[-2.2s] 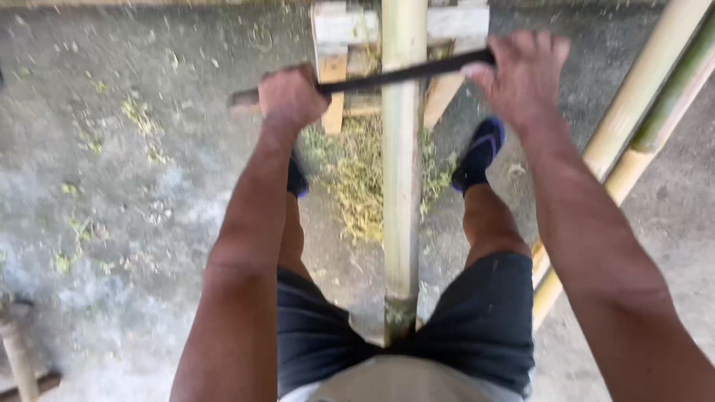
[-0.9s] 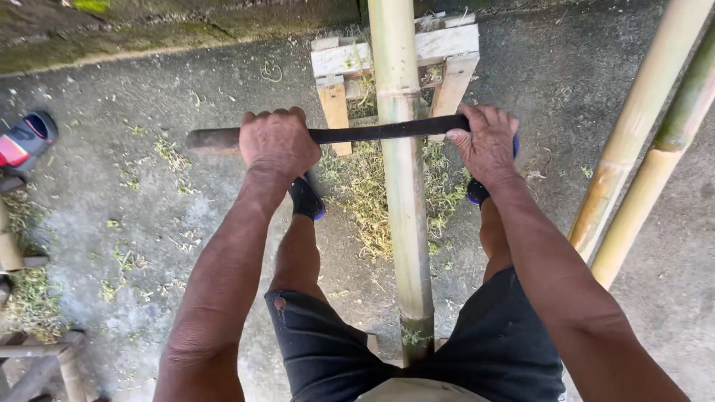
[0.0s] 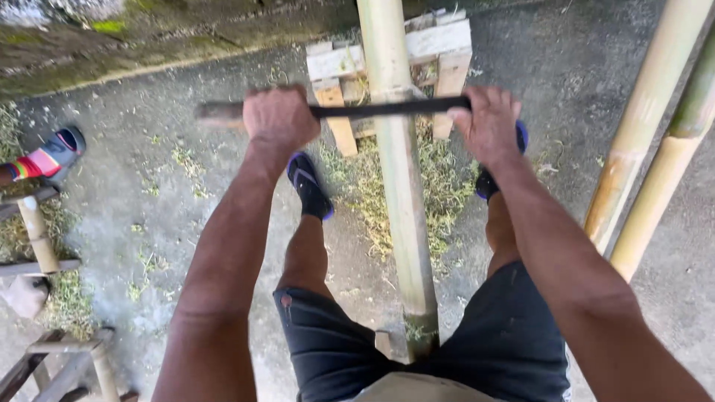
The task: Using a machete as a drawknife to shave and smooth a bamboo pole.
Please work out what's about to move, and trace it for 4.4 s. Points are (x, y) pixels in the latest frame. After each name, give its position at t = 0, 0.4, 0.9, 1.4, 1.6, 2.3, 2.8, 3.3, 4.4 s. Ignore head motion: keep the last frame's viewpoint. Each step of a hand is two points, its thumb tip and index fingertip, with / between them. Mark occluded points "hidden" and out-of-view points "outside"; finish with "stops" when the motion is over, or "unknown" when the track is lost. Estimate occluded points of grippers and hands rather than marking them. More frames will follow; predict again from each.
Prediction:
machete with dark blade and wooden handle: (346, 112) (345, 105) (343, 102) (341, 85) (347, 85) (349, 71) (350, 61) (351, 73) (354, 63)
left hand: (310, 113)/(297, 116) (306, 109)/(295, 109) (306, 105)/(293, 116) (327, 105)/(307, 90) (333, 93)/(309, 95) (338, 74)/(308, 82) (341, 70)/(311, 82) (337, 74)/(313, 76) (343, 64)/(315, 69)
right hand: (446, 116)/(465, 93) (446, 108)/(469, 84) (448, 107)/(470, 83) (454, 75)/(472, 67) (450, 73)/(473, 71) (450, 70)/(482, 57) (460, 77)/(486, 63) (461, 74)/(482, 60) (462, 69)/(481, 60)

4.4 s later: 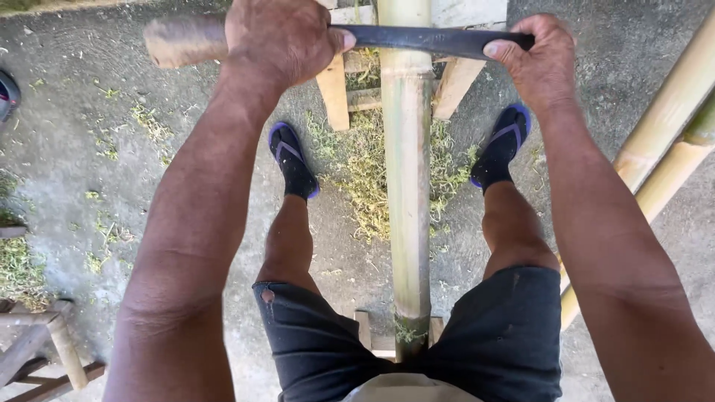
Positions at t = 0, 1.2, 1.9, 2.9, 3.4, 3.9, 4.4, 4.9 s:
machete with dark blade and wooden handle: (363, 36) (360, 39) (358, 44) (370, 69) (360, 40) (362, 21) (362, 17) (359, 36)
left hand: (353, 40)/(317, 41) (338, 51)/(313, 49) (336, 54)/(309, 62) (344, 98)/(339, 110) (335, 58)/(310, 65) (335, 44)/(304, 50) (339, 35)/(304, 45) (327, 50)/(307, 49)
right hand: (485, 52)/(507, 41) (507, 36)/(525, 17) (497, 50)/(517, 35) (480, 17)/outside (503, 4)/outside (497, 17)/outside (488, 22)/(504, 12) (483, 34)/(500, 22)

